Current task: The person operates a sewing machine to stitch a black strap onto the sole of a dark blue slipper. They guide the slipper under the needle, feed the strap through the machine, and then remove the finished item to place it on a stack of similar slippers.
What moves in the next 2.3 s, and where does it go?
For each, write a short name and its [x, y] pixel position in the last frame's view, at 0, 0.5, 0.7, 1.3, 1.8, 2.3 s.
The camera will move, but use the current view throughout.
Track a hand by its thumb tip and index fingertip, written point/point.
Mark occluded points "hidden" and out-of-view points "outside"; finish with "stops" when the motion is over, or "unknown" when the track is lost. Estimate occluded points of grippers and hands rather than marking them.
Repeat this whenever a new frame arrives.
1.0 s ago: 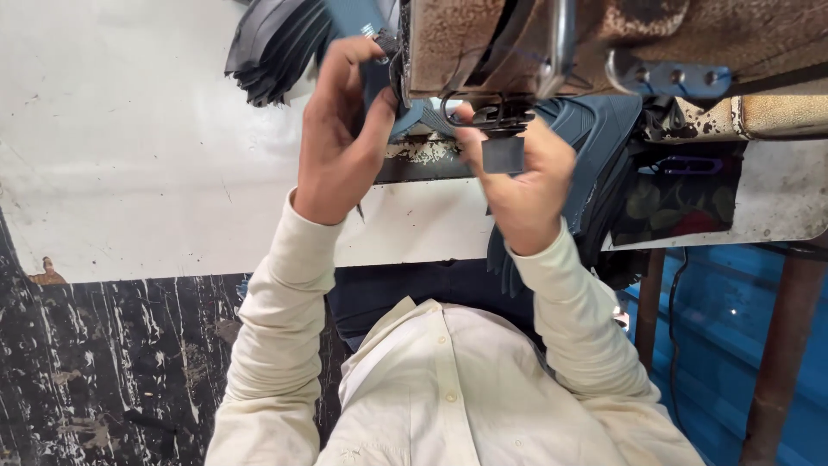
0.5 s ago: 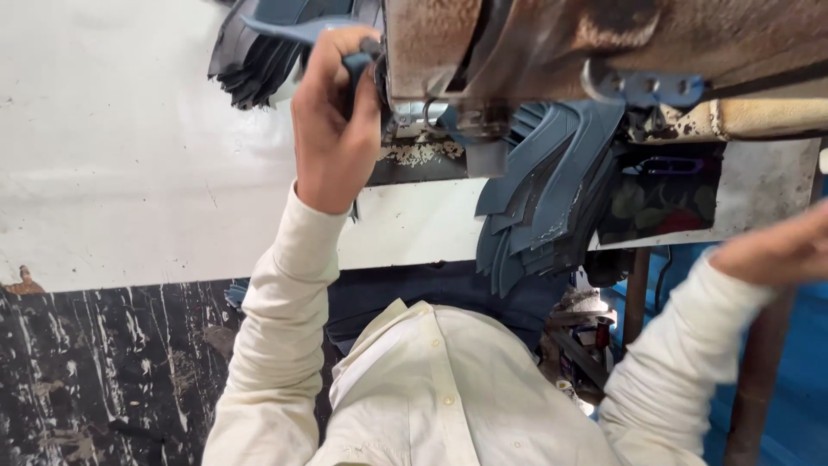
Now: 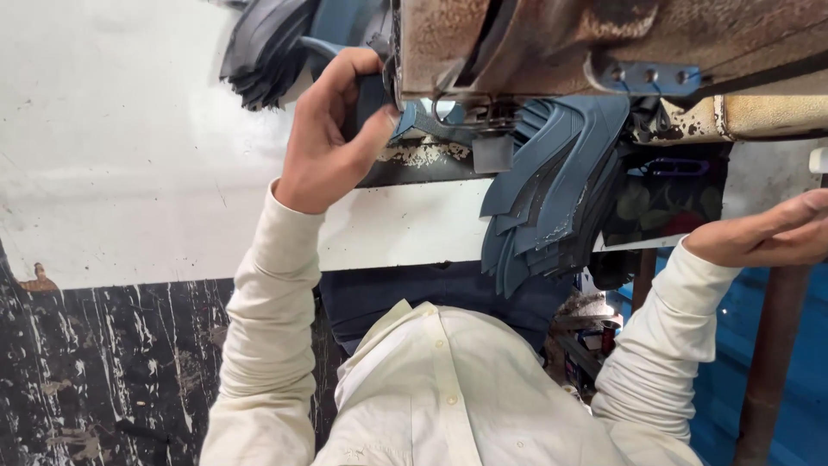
dark blue curved slipper piece: [366, 88] [371, 104] [389, 131] [385, 120] [376, 91] [381, 75]
left hand: [386, 104]/[385, 70] [399, 109]/[394, 97] [398, 131]/[388, 100] [408, 204]/[363, 147] [381, 149]/[352, 86] [394, 116]/[380, 66]
right hand: [810, 201]/outside [550, 198]/[563, 166] [440, 150]/[441, 124] [421, 136]/[415, 116] [561, 111]/[570, 101] [543, 95]/[566, 86]

